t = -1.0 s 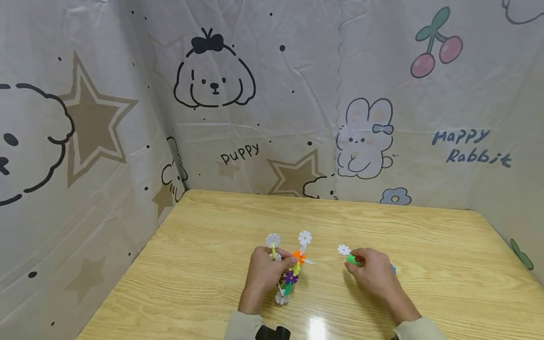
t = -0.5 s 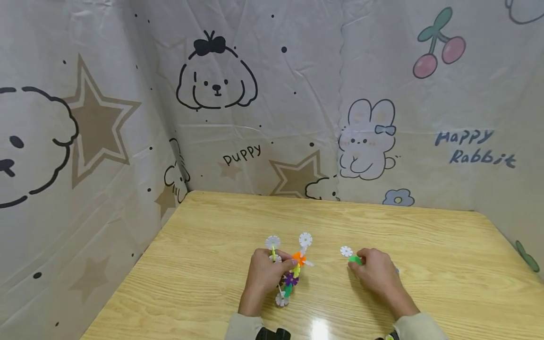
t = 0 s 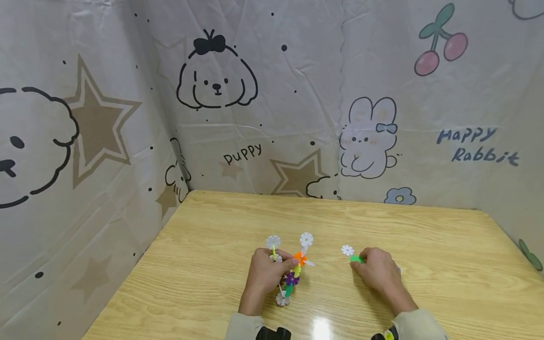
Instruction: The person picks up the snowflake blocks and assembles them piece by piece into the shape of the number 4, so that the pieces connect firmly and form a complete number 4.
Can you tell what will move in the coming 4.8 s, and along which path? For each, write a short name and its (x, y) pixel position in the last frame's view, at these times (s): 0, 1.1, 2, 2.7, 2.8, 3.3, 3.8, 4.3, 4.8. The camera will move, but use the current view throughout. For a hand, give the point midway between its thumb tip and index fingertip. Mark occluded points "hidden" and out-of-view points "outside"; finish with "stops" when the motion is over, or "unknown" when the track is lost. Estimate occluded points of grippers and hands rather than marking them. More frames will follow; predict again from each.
green snowflake block: (356, 260) (352, 261) (334, 264) (327, 265) stops
left hand: (293, 259) (288, 259) (297, 259) (300, 258) (300, 259) (302, 259) stops
right hand: (354, 259) (350, 261) (332, 264) (325, 264) stops

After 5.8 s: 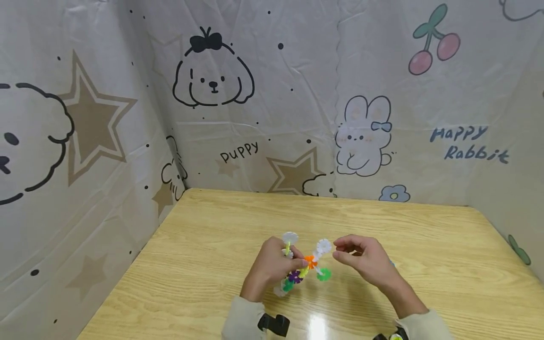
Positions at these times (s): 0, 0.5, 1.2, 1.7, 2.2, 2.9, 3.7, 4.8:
multicolored snowflake block assembly: (294, 277) (295, 278) (296, 281) (296, 279) (298, 268) (302, 253) (293, 254) (283, 256)
green snowflake block: (324, 275) (323, 280) (320, 286) (320, 284) (319, 278) (321, 269) (313, 272) (299, 273)
left hand: (302, 261) (306, 263) (307, 268) (308, 265) (311, 251) (295, 255) (309, 257) (297, 258)
right hand: (331, 247) (321, 249) (316, 266) (315, 265) (319, 259) (326, 250) (318, 253) (330, 240)

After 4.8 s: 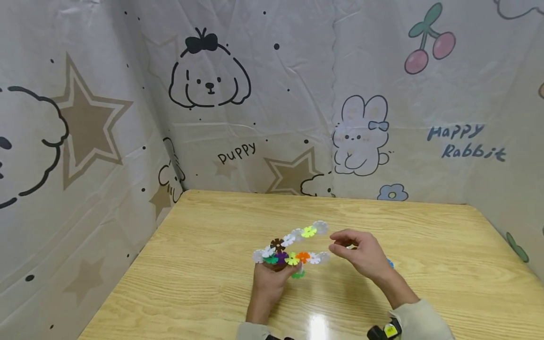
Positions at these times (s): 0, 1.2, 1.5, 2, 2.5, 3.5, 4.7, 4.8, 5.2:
white snowflake block: hidden (340, 245) (341, 244) (341, 244) (343, 247) (334, 242) (312, 245) stops
left hand: (296, 258) (286, 257) (285, 257) (285, 257) (288, 258) (293, 258) (297, 258) stops
right hand: (328, 240) (338, 240) (338, 244) (339, 244) (341, 250) (332, 244) (312, 248) stops

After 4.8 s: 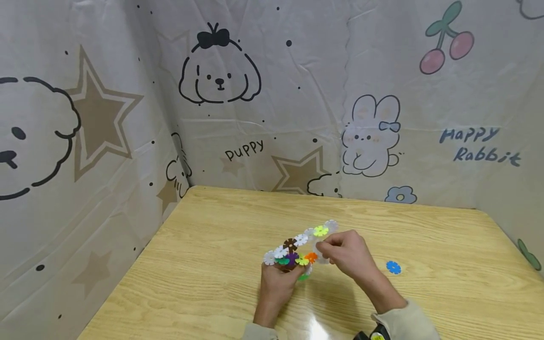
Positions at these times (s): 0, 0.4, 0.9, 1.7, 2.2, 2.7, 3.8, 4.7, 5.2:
white snowflake block: (320, 246) (317, 247) (315, 250) stops
right hand: (318, 248) (317, 251) (316, 252) (314, 256) (317, 253) (340, 248) (386, 256) (389, 264) (391, 264)

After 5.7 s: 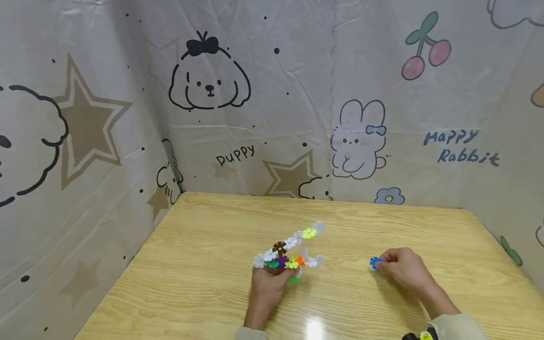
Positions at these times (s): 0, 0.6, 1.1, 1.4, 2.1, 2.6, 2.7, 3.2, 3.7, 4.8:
green snowflake block: (293, 280) (297, 281) (298, 283) (299, 283) (301, 285) stops
white snowflake block: (303, 252) (307, 254) (310, 255) (311, 256) (313, 260) stops
blue snowflake block: (376, 263) (357, 252) (341, 252) (333, 253) (322, 252) (318, 249) stops
right hand: (374, 262) (354, 252) (340, 250) (332, 252) (322, 251) (318, 248) (318, 248) (317, 250) (315, 253) (315, 264)

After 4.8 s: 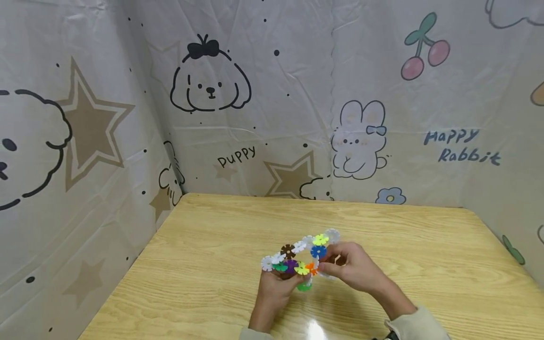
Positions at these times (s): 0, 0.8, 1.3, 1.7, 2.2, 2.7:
multicolored snowflake block assembly: (291, 266) (302, 264) (310, 271) stops
green snowflake block: (304, 286) (314, 284) (325, 289) (326, 292) (323, 293) (326, 296)
white snowflake block: (315, 262) (327, 260) (333, 265) stops
blue snowflake block: (318, 251) (330, 250) (335, 254) (334, 254) stops
right hand: (317, 264) (326, 265) (333, 270) (333, 268) (332, 270) (336, 274)

